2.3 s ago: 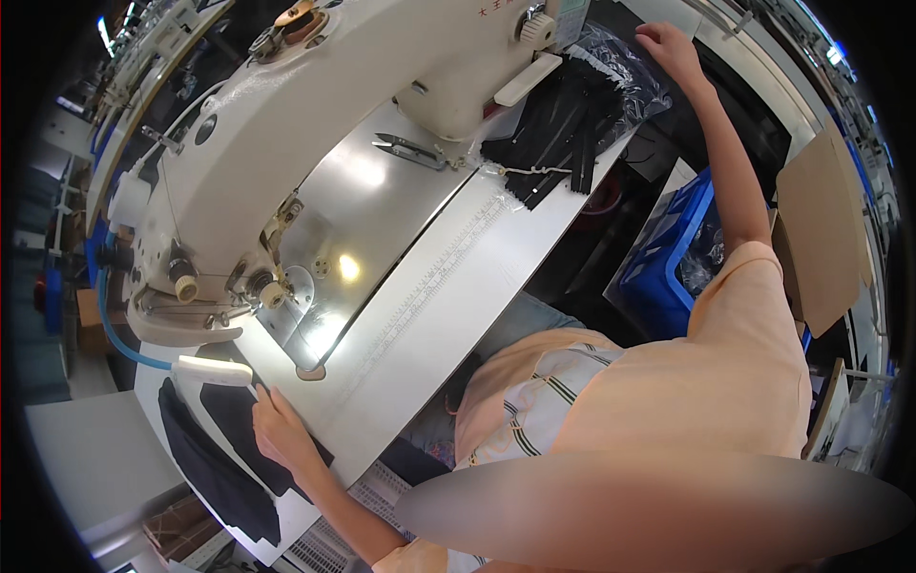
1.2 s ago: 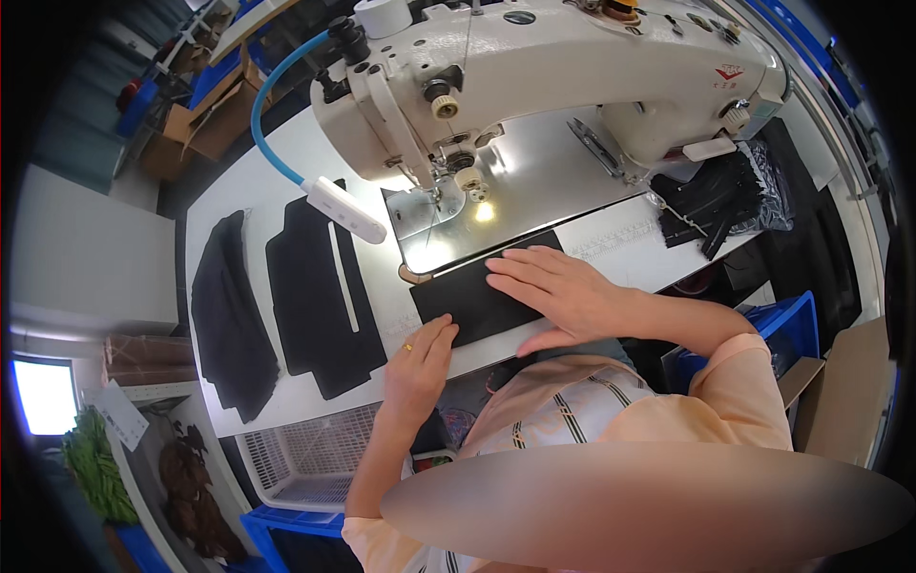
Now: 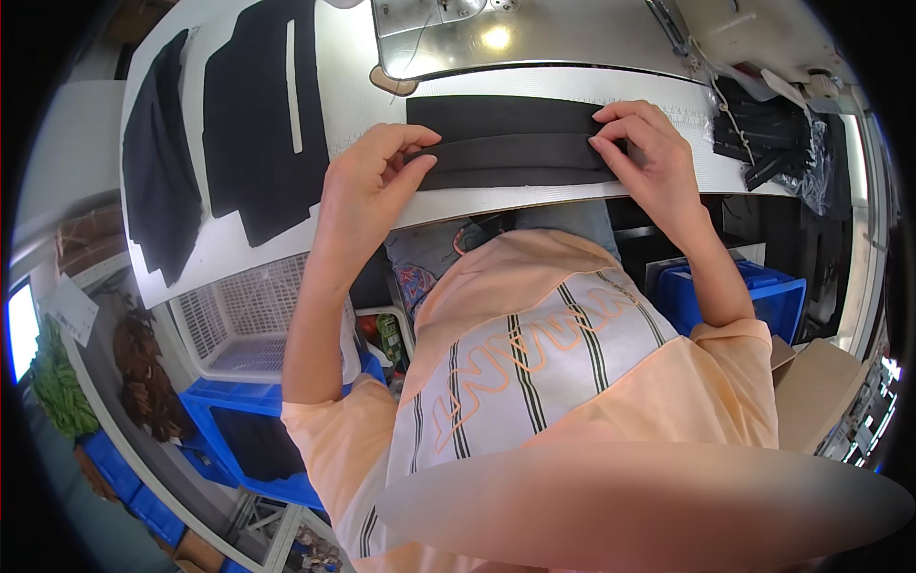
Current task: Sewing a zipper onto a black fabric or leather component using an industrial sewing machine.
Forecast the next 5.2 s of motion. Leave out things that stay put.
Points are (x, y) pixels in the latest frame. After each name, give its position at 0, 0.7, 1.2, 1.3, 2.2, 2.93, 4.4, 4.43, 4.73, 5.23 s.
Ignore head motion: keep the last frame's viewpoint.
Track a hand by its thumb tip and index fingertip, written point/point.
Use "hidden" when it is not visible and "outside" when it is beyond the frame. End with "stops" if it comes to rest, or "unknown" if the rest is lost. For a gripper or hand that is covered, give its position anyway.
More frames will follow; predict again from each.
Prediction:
black rectangular fabric panel with flap: (508, 142) (508, 139) (513, 131) (514, 139) (484, 119) (517, 126) (521, 107) stops
black zipper: hidden hidden hidden hidden hidden (468, 132) (475, 109) (474, 108) (476, 107) (468, 113)
left hand: (429, 164)/(430, 135) (416, 176)/(436, 157) (444, 220)/(435, 177) (438, 211)/(432, 171) (441, 91)/(440, 42) (434, 89)/(458, 62) (445, 78)/(456, 58) (445, 77)/(457, 57) (451, 71)/(460, 54) (440, 63)/(452, 47)
right hand: (598, 139)/(605, 137) (597, 148)/(602, 135) (608, 201)/(608, 153) (609, 198)/(607, 173) (794, 142)/(797, 130) (500, 68)/(467, 51) (515, 60)/(489, 32) stops

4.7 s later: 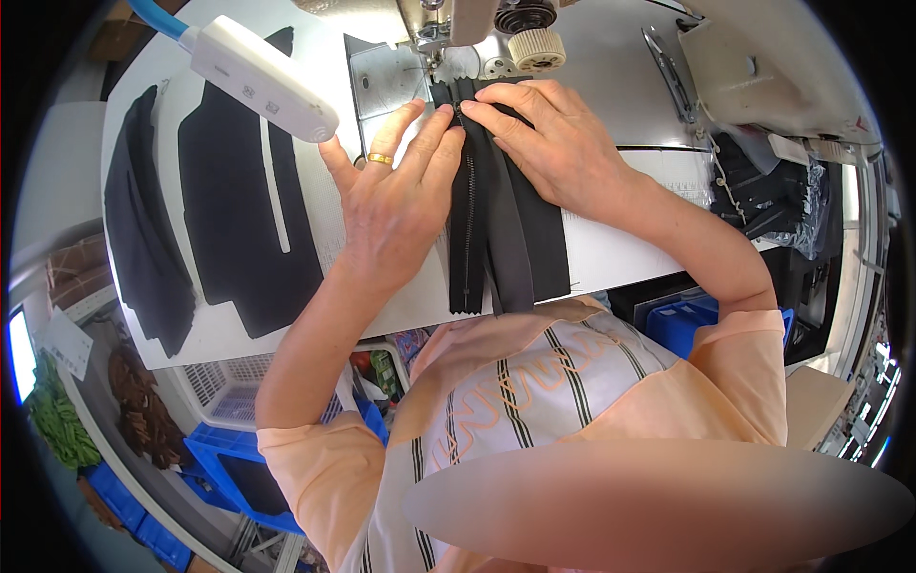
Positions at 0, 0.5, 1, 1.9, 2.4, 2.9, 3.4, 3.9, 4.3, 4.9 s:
black zipper: (468, 199) (460, 204) (460, 209) (483, 193) (479, 192) (485, 206) stops
left hand: (441, 158)/(450, 138) (428, 144)/(441, 127) (437, 128)/(444, 108) (427, 139)/(446, 111) (437, 138)/(448, 108) (469, 184)/(453, 130) unknown
right hand: (509, 139)/(475, 107) (505, 136)/(474, 109) (491, 346)/(476, 319) (518, 306)/(515, 295) (511, 306)/(508, 297) (487, 150)/(475, 107) (483, 152)/(463, 110) (484, 152)/(473, 101) (484, 150)/(475, 107) (488, 169)/(480, 131)

